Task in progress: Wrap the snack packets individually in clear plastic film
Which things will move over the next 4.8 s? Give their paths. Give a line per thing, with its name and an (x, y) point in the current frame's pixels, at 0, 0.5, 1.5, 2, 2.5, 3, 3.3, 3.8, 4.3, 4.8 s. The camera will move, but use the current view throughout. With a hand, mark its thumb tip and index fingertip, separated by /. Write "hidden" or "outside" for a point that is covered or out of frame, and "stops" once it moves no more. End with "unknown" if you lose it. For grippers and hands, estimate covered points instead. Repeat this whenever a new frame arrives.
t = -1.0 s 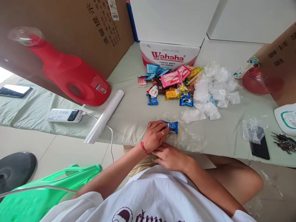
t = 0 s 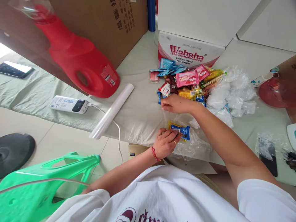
blue snack packet: (180, 131) (180, 130) (177, 128) (178, 130) (179, 132) (179, 132) (180, 131) (180, 131) (173, 130) (172, 130)
yellow snack packet: (178, 126) (174, 127) (170, 127) (170, 125) (170, 123) (171, 124) (169, 124) (170, 124) (167, 124) (166, 125)
clear plastic film sheet: (185, 136) (185, 138) (170, 141) (175, 145) (191, 144) (191, 144) (191, 144) (187, 141) (177, 136) (170, 133)
white plastic-wrapped packet: (195, 123) (195, 123) (195, 123) (195, 123) (205, 131) (205, 128) (219, 119) stops
left hand: (177, 138)/(182, 135) (177, 139)/(182, 133) (162, 123)/(163, 124) (177, 130)/(185, 130) (172, 137)/(181, 131) (170, 137)/(181, 133) (173, 138)/(181, 131) (168, 134)/(181, 131) (166, 136)/(177, 131) (163, 132)/(164, 135)
right hand: (163, 108)/(163, 109) (176, 117)/(175, 117) (182, 136)/(171, 132) (179, 137)/(169, 133) (206, 128)/(202, 128) (211, 129)/(206, 122) (227, 115)/(227, 108) (180, 156)/(173, 152) (177, 126)/(173, 124) (177, 126)/(174, 126)

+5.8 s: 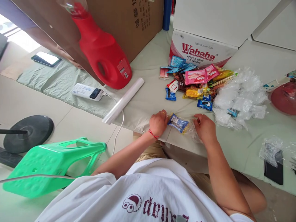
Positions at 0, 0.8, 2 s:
blue snack packet: (178, 123) (180, 123) (186, 122)
yellow snack packet: (184, 129) hidden (193, 124)
clear plastic film sheet: (186, 127) (181, 125) (192, 126)
left hand: (166, 116)/(165, 116) (177, 120)/(179, 123) (193, 137)/(193, 140)
right hand: (195, 119)/(193, 117) (181, 124)/(178, 118) (196, 138)/(191, 133)

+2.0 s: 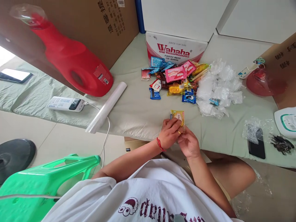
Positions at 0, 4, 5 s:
yellow snack packet: (178, 118) hidden (291, 92)
clear plastic film sheet: (178, 120) hidden (292, 94)
left hand: (180, 131)/(181, 133) (206, 137)/(205, 136) (204, 137)/(204, 137)

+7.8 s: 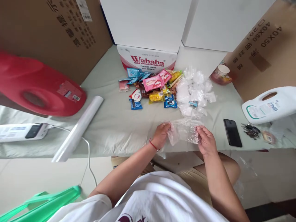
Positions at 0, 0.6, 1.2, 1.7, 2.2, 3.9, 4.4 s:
second clear plastic film sheet: (184, 132) (166, 131) (148, 131) (145, 128) (156, 130) (177, 135) (169, 131)
left hand: (173, 122)/(170, 128) (150, 125)/(143, 126) (140, 117)/(138, 121) (137, 113)/(139, 115) (133, 115)/(127, 117) (154, 140)/(157, 127) (152, 127)/(146, 129)
right hand: (196, 127)/(195, 128) (181, 122)/(182, 119) (157, 124)/(156, 124) (153, 128)/(148, 126) (180, 140)/(173, 140) unknown

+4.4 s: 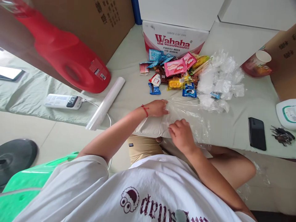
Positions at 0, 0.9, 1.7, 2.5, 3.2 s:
second clear plastic film sheet: (186, 120) (169, 120) (175, 124) (180, 118) (180, 118)
pink wafer packet: (175, 68) (175, 68) (175, 68) (175, 68) (181, 67)
left hand: (168, 114)/(163, 114) (152, 105)/(150, 102) (163, 111)/(164, 109) (164, 107)/(164, 98) (164, 106)/(164, 98)
right hand: (170, 128)/(169, 130) (145, 143)/(143, 137) (143, 141)/(141, 138) (191, 113)/(192, 107) (184, 65)/(183, 62)

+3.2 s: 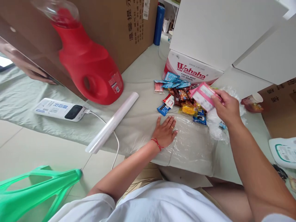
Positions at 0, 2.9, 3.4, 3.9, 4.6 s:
pink wafer packet: (202, 99) (182, 137) stops
pink wafer packet: (209, 93) hidden hidden hidden (182, 134)

